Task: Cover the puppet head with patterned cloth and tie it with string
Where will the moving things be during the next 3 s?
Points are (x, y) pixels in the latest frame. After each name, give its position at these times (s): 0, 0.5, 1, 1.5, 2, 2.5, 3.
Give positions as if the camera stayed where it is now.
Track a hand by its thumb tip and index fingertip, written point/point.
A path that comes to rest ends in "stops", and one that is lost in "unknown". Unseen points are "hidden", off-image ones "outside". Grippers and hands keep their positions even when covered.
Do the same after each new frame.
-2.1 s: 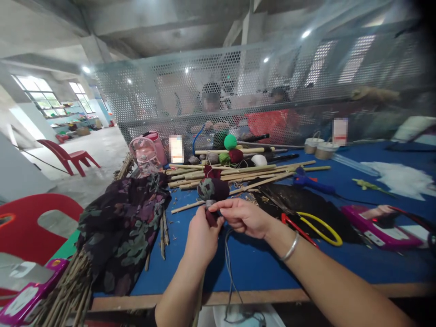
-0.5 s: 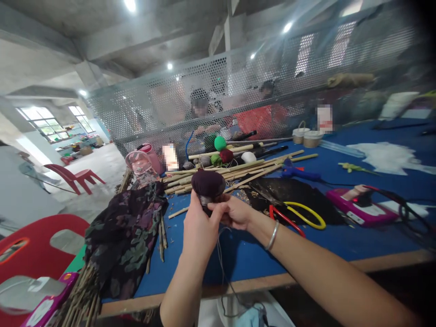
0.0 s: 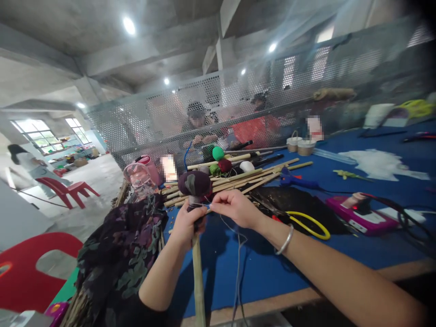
bamboo stick puppet with patterned cloth head: (196, 202) (206, 210) (202, 213) (215, 219) (209, 210) (204, 214) (204, 215)
left hand: (210, 207)/(200, 207) (208, 211)/(211, 216) (199, 213)/(208, 224) (211, 216)/(224, 228) (219, 212)/(215, 216) (218, 221)/(210, 218) (212, 226)/(207, 223)
right hand: (209, 207)/(215, 213) (215, 212)/(221, 218) (212, 215)/(215, 220) (221, 222)/(211, 219) (210, 216)/(213, 221) (216, 215)/(220, 221) (216, 215)/(218, 220)

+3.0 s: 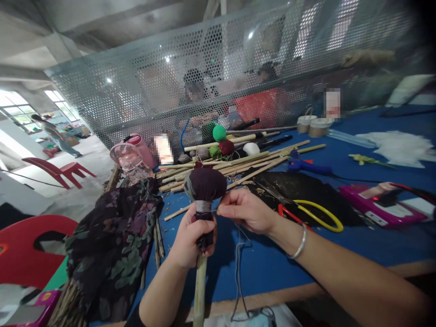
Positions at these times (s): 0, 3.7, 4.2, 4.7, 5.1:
bamboo stick puppet with patterned cloth head: (204, 208) hidden (39, 282) hidden (213, 271)
gray string: (240, 247) (203, 177) (208, 222) hidden hidden
right hand: (219, 210)/(221, 214) (159, 0)/(165, 23) unknown

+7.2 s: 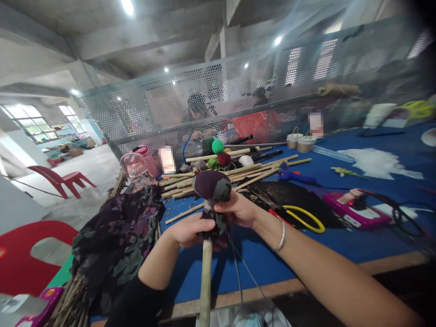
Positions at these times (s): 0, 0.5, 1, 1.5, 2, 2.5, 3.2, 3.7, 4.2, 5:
bamboo stick puppet with patterned cloth head: (210, 207) (202, 194) (201, 199) (203, 199) (207, 197) (204, 198) (200, 200) (214, 203) (206, 200) (197, 203)
gray string: (237, 257) (241, 247) (236, 238) (235, 241) (237, 247) (239, 250) (234, 246) (239, 250) (240, 252) (235, 248)
left hand: (211, 220)/(220, 222) (223, 205)/(213, 200) (215, 220)/(208, 211) (203, 223)/(202, 222) (198, 207)/(205, 197) (220, 209)/(204, 197) (211, 213)/(204, 210) (213, 220)/(216, 216) (215, 216)/(211, 210) (199, 208)/(202, 225)
right hand: (215, 210)/(210, 203) (211, 198)/(212, 200) (217, 200)/(221, 203) (210, 201)/(211, 201) (213, 201)/(212, 200) (209, 201)/(205, 199) (209, 202)/(212, 205) (219, 208)/(217, 206) (206, 204)/(208, 203) (206, 212)/(212, 215)

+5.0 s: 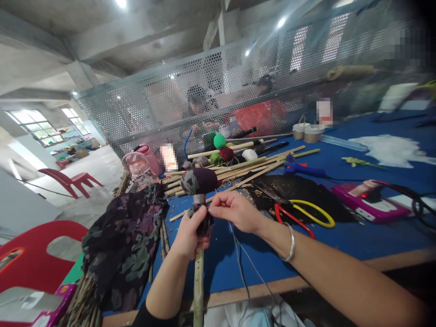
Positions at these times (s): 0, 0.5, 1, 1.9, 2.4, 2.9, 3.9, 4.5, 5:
bamboo stick puppet with patterned cloth head: (199, 201) (205, 207) (209, 202) (200, 205) (201, 208) (214, 199) (203, 206) (209, 214) (199, 213)
gray string: (238, 247) (246, 250) (245, 250) (241, 248) (240, 249) (244, 250) (244, 250) (247, 265) (240, 267)
left hand: (201, 206)/(205, 223) (206, 232)/(211, 225) unknown
right hand: (208, 209)/(215, 212) (213, 212)/(218, 207) (212, 207)/(219, 207) (211, 208)/(214, 208) (208, 212)/(213, 209) (215, 206)/(219, 201) (211, 210)/(216, 209) (215, 221)/(212, 217) (193, 220)/(199, 215)

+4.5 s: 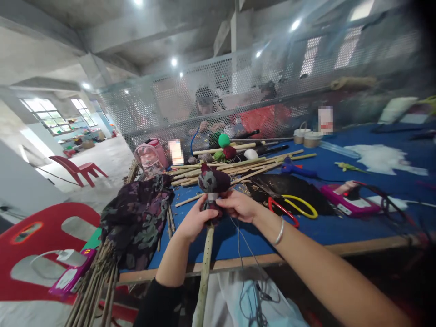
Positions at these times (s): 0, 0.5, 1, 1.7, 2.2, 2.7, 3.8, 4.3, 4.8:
bamboo stick puppet with patterned cloth head: (212, 198) (203, 197) (202, 184) (179, 182) (180, 188) (182, 187) (184, 187) (186, 189) (190, 189)
gray string: (240, 236) (234, 240) (236, 228) (232, 223) (229, 220) hidden (240, 181) (274, 154) (255, 188)
left hand: (217, 214)/(215, 202) (203, 185)/(211, 193) (202, 175)/(208, 184) (180, 177)/(185, 182) (180, 182)/(183, 188) (182, 183)/(186, 189) (184, 182)/(187, 191) (186, 183)/(189, 191) (193, 183)/(194, 193)
right hand: (216, 202)/(213, 201) (198, 202)/(203, 199) (202, 185)/(209, 187) unknown

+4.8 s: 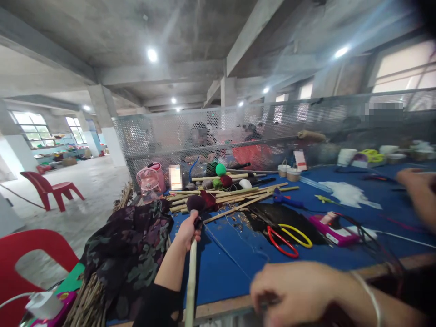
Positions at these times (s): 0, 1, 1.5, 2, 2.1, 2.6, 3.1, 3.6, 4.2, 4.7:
bamboo stick puppet with patterned cloth head: (196, 215) (206, 209) (211, 204) (211, 206) (212, 207) (211, 212) (215, 212) (213, 206) (214, 208) (216, 207)
gray string: (263, 215) (240, 261) (244, 257) (241, 246) (240, 247) (245, 267) (248, 264) (249, 247) (251, 260) (250, 260)
left hand: (198, 210)/(199, 220) (212, 210)/(210, 218) (206, 198)/(212, 212) (205, 202)/(217, 215) (204, 203)/(217, 218) (219, 207)/(210, 206) (222, 216)/(219, 224) (216, 210)/(214, 220) (211, 213)/(219, 227) (224, 203)/(218, 207)

